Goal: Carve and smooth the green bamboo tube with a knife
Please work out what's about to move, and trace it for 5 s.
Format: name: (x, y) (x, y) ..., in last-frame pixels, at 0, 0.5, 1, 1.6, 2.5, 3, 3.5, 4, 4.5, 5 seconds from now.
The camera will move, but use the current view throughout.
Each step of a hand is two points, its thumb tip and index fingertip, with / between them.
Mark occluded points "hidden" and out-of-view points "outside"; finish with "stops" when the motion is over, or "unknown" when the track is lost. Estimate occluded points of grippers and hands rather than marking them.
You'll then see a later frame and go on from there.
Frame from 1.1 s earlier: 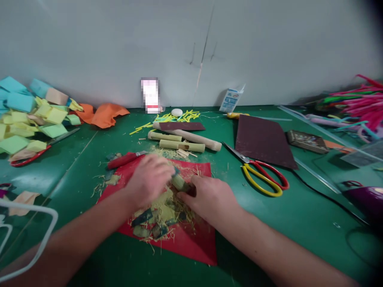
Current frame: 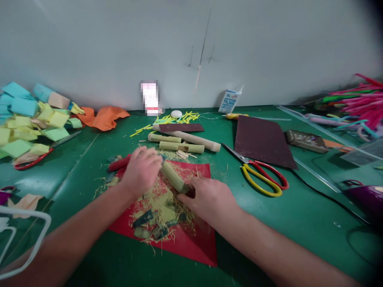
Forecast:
green bamboo tube: (174, 178) (173, 177) (169, 172) (174, 175) (175, 183) (171, 185) (173, 171) (174, 177) stops
small dark sandpaper piece: (163, 159) (160, 157) (146, 153) (146, 154) (143, 153) (138, 149) (141, 151) (161, 157) (164, 160) (167, 162)
left hand: (165, 173)/(172, 171) (158, 162)/(165, 158) (144, 147)/(148, 148) (145, 150)/(146, 151) (142, 149)/(143, 147) (135, 146)/(136, 146) (139, 149)/(145, 147) (160, 166)/(168, 161) (162, 169)/(169, 165) (162, 172)/(171, 168)
right hand: (182, 194)/(192, 194) (183, 193)/(193, 194) (178, 189)/(185, 180) (179, 195)/(171, 179) (169, 167)/(165, 167) (182, 170)/(177, 166) (184, 183)/(188, 179) (181, 189)/(186, 187) stops

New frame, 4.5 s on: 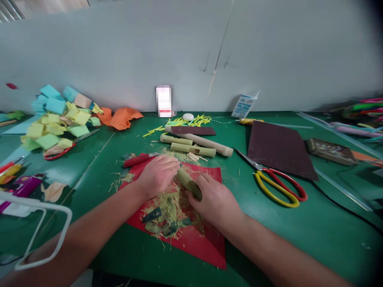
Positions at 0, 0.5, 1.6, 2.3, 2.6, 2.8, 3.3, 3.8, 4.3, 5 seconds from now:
small dark sandpaper piece: (176, 160) (178, 163) (183, 168) (185, 173) (190, 177) (179, 164) (176, 161) (188, 175) (191, 182) (173, 161)
left hand: (173, 169)/(181, 166) (173, 172)/(182, 169) (177, 175)/(185, 172) (176, 174)/(183, 170) (180, 176)/(187, 174) (177, 174)/(184, 171) (175, 173)/(183, 170) (178, 177)/(186, 175) (178, 178)/(186, 176) (174, 173)/(182, 171)

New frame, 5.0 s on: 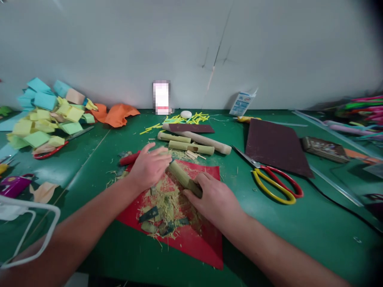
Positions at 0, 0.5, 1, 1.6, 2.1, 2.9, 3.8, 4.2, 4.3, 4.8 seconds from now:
small dark sandpaper piece: (172, 160) (183, 171) (171, 161) (174, 158) (173, 163) (188, 171) (174, 163) (171, 161) (171, 161) (201, 184)
left hand: (173, 172)/(181, 170) (174, 175)/(181, 172) (168, 165)/(175, 163) (167, 163)/(174, 160) (175, 170)/(181, 167) (177, 174)/(184, 172) (174, 173)/(182, 170) (169, 167)/(175, 163) (173, 171)/(181, 168) (186, 184)/(195, 181)
right hand: (189, 191)/(196, 191) (189, 191)/(196, 191) (194, 193)/(200, 193) (195, 192)/(201, 194) (198, 186)/(200, 185) (194, 186)/(198, 187) (194, 186)/(199, 186) (199, 189)/(203, 189) (199, 190)/(204, 191) (200, 189)/(206, 192)

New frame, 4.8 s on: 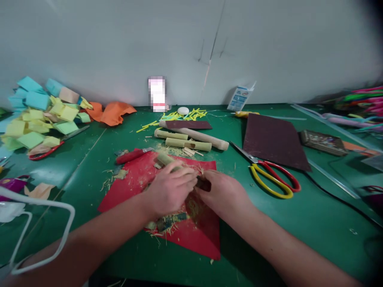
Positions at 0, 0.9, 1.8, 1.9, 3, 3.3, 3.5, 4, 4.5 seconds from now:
green bamboo tube: (178, 168) (183, 174) (187, 177) (183, 172) (185, 174) (183, 172) (183, 171) (181, 170) (178, 171)
small dark sandpaper piece: (197, 180) (171, 160) (185, 170) (167, 157) (179, 165) (166, 157) (193, 178) (166, 156) (157, 152)
left hand: (181, 181)/(191, 177) (173, 170)/(181, 169) (176, 173)/(184, 171) (173, 168)/(180, 167) (180, 177)/(189, 175) (170, 165)/(178, 164) (178, 175)/(187, 172) (168, 156)/(172, 155) (154, 146)/(156, 151)
right hand: (196, 185)/(202, 187) (193, 187)/(202, 188) (194, 186)/(202, 188) (193, 186)/(202, 187) (194, 186)/(204, 189) (193, 186)/(203, 189) (194, 186)/(203, 188) (193, 186)/(203, 188) (188, 168)/(196, 170)

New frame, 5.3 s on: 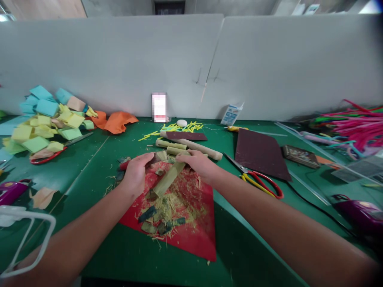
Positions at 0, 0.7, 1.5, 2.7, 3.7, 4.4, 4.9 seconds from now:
green bamboo tube: (169, 179) (179, 185) (177, 179) (182, 180) (182, 180) (184, 178) (185, 181)
small dark sandpaper piece: (155, 158) (158, 161) (164, 163) (170, 164) (170, 164) (172, 164) (179, 171)
left hand: (155, 154)/(155, 156) (158, 156)/(159, 156) (164, 163)/(169, 161) (171, 175)/(177, 171) (168, 170)/(173, 166) (172, 174)/(178, 170) (173, 176)/(180, 172)
right hand: (176, 157)/(176, 157) (192, 187)/(196, 189) (189, 189)/(189, 190) (188, 186)/(192, 191) (187, 188)/(188, 188) (190, 185)/(188, 186) (190, 185)/(189, 188)

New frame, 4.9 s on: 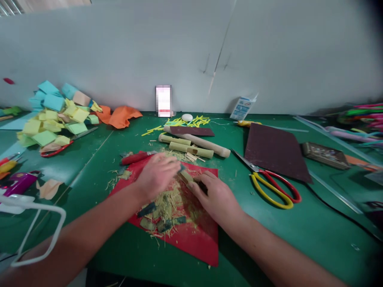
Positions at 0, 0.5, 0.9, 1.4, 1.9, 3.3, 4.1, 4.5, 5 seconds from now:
green bamboo tube: (188, 178) (187, 178) (189, 179) (191, 181) (190, 181) (188, 182) (186, 176) (183, 177) (179, 180)
small dark sandpaper piece: (181, 167) (174, 160) (180, 167) (192, 180) (181, 168) (182, 171) (158, 152) (159, 154) (162, 155)
left hand: (175, 172)/(182, 169) (169, 164)/(176, 161) (179, 177)/(188, 174) (179, 182)/(188, 178) (176, 176)/(183, 173) (173, 174)/(183, 172) (158, 149)/(159, 147) (159, 150)/(160, 149) (161, 152)/(164, 150)
right hand: (192, 182)/(192, 185) (194, 187)/(194, 185) (196, 189)/(201, 194) (197, 190)/(205, 198) (197, 190)/(205, 198) (195, 194)/(205, 196) (192, 191)/(200, 189) (194, 190)/(196, 187) (194, 195)/(192, 187)

